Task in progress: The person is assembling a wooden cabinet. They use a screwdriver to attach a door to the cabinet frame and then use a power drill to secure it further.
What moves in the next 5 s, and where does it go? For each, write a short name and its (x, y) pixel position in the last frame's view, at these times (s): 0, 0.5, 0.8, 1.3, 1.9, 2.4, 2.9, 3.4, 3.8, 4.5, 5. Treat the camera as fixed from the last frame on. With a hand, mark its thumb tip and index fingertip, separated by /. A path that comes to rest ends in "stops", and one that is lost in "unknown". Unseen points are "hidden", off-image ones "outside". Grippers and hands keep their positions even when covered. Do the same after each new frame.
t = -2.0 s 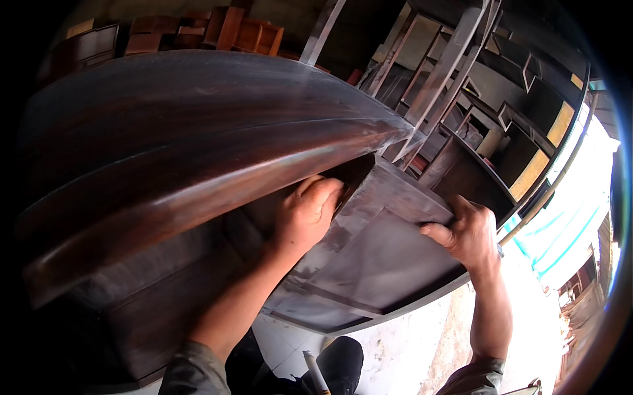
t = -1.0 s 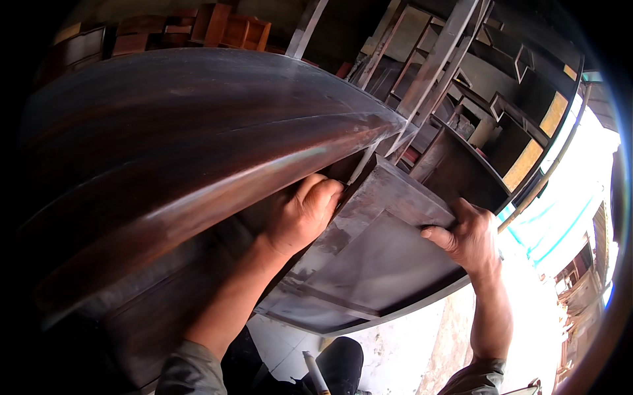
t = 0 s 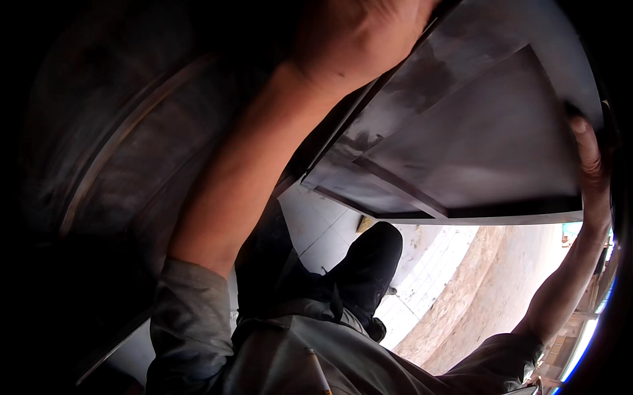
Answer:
dark wooden cabinet door: (460, 133) (464, 125) (478, 128) (537, 127) (524, 145) (518, 140) (514, 140) (509, 140) (506, 138) (505, 148) (502, 145)
red and black screwdriver: hidden hidden hidden hidden hidden hidden hidden (402, 105) (398, 108) (397, 114) (397, 118)
left hand: outside outside (479, 1)/outside (481, 30)/(495, 22) (469, 31)/(481, 26) (466, 28)/(476, 25) (469, 33)/(479, 31) (467, 28)/(477, 18) (470, 30)/(475, 21) (464, 39)/(470, 31) (465, 36)/(472, 28)
right hand: (570, 124)/(585, 131) (564, 116)/(581, 111) (569, 120)/(585, 114) (568, 135)/(591, 157) (573, 152)/(585, 147) (568, 148)/(585, 148) (566, 151)/(585, 155) (567, 149)/(584, 153) (565, 147)/(583, 152) (564, 156)/(581, 160) (560, 153)/(580, 153)

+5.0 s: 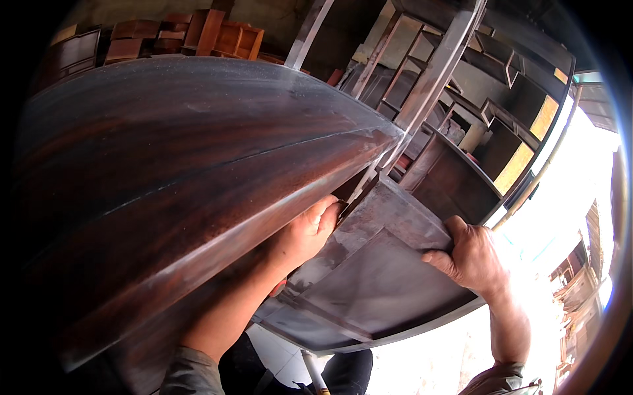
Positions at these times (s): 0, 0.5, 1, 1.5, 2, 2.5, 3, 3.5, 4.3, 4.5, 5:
red and black screwdriver: (283, 282) (282, 281) (276, 285) (279, 277) hidden hidden hidden hidden hidden hidden (262, 372)
left hand: (330, 206)/(333, 200) (327, 205)/(332, 200) (329, 204)/(332, 199) (329, 199)/(328, 195) (326, 199)/(327, 193) (328, 205)/(332, 195) (327, 208)/(331, 197) (318, 205)/(320, 197) (250, 346)/(241, 337) (262, 368)/(261, 366) (265, 381)/(264, 371)

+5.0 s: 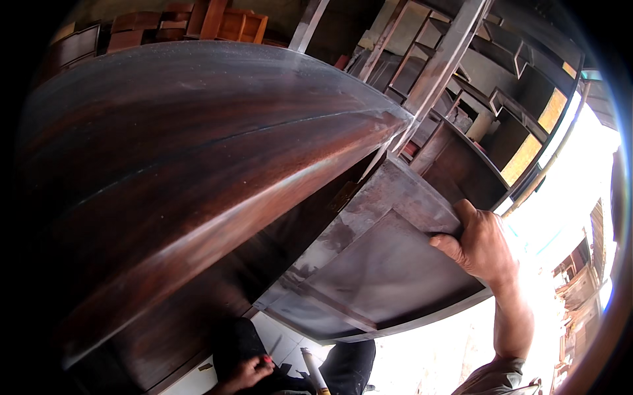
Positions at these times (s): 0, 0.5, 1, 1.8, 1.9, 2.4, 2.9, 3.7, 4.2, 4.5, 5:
red and black screwdriver: (267, 360) (264, 266) (289, 238) (289, 241) (291, 241) (293, 242) (302, 249) (307, 253) (316, 256) (306, 233) (293, 237)
left hand: (270, 369)/(269, 359) (246, 298)/(240, 269) (270, 270)/(264, 238) (271, 274)/(265, 246) (272, 273)/(266, 246) (274, 273)/(269, 246) (279, 276)/(286, 263) (273, 274)/(298, 278) (279, 277)/(314, 282) (275, 267)/(300, 265) (286, 255)/(288, 236)

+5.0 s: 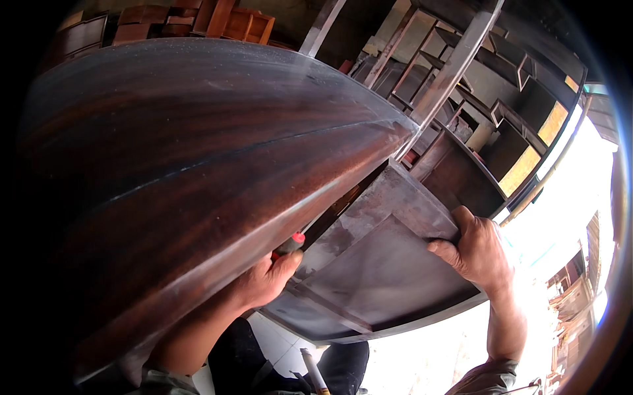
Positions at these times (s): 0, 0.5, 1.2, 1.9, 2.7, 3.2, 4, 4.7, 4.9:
dark wooden cabinet door: (371, 263) (373, 263) (377, 264) (373, 266) (374, 270) (375, 269) (380, 268) (378, 285) (384, 287)
red and black screwdriver: (299, 237) (322, 205) (329, 194) (331, 206) (336, 219) (338, 220) (305, 215) (228, 273) (211, 291)
small brass hinge: (346, 198) (346, 198) (362, 201) (362, 213) hidden hidden (335, 234) (263, 292) (246, 303)
left hand: (291, 255)/(294, 236) (336, 206)/(336, 196) (338, 193)/(342, 189) (342, 203)/(345, 201) (342, 213)/(351, 212) (341, 214)/(348, 211) (320, 222)/(323, 218) (247, 272)/(249, 271) (231, 287)/(230, 288)
right hand: (426, 251)/(459, 231) (429, 249)/(460, 232) (429, 248)/(457, 228) (429, 260)/(459, 239) (431, 269)/(465, 253) (432, 271)/(464, 253) (434, 268)/(466, 252) (446, 272)/(459, 238) (439, 277)/(452, 239)

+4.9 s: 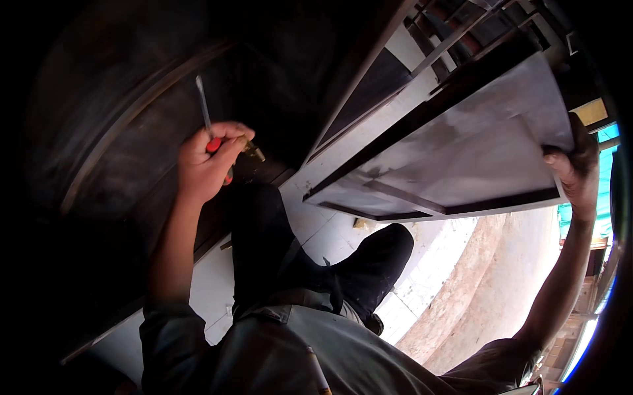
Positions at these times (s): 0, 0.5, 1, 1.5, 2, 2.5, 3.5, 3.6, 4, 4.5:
dark wooden cabinet door: (460, 153) (419, 152) (401, 131) (399, 120) (394, 122) (402, 108) stops
red and black screwdriver: (213, 143) (191, 180) (185, 193) (215, 161) (229, 138) (268, 99) (269, 228) (270, 244) (281, 262) (285, 254)
small brass hinge: (253, 150) (221, 183) (213, 196) (252, 164) (274, 142) (315, 120) (305, 230) (310, 224) (320, 212) (316, 211)
left hand: (242, 136)/(240, 137) (212, 176)/(210, 175) (204, 188)/(203, 187) (240, 158)/(236, 156) (260, 133)/(256, 133) (303, 102)/(307, 96) (286, 228)/(287, 221) (284, 244)/(286, 236) (276, 274)/(283, 252) (281, 265)/(284, 246)
right hand: (539, 159)/(549, 117) (479, 150)/(498, 116) (458, 112)/(477, 85) (446, 89)/(466, 68) (430, 86)/(452, 62) (444, 79)/(463, 51) (306, 221)/(300, 223) (312, 216)/(306, 218) (322, 206)/(317, 204) (318, 209)/(314, 206)

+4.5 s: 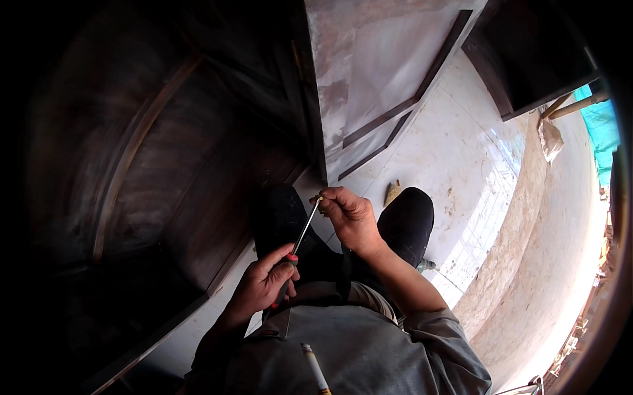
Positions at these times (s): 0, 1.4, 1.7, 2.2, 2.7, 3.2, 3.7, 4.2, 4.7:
red and black screwdriver: (293, 256) (282, 252) (253, 228) (147, 92) (138, 65) (134, 67) (133, 57) stops
small brass hinge: (322, 204) (311, 189) (280, 147) outside outside outside stops
left hand: (289, 268)/(293, 246) (275, 261)/(285, 241) (246, 243)/(253, 212) (138, 116)/(157, 75) (128, 83)/(151, 50) (124, 84)/(145, 51) (119, 77)/(145, 42) stops
right hand: (325, 202)/(320, 199) (313, 197)/(311, 184) (288, 158)/(280, 136) (185, 27)/outside (189, 17)/outside outside outside outside outside

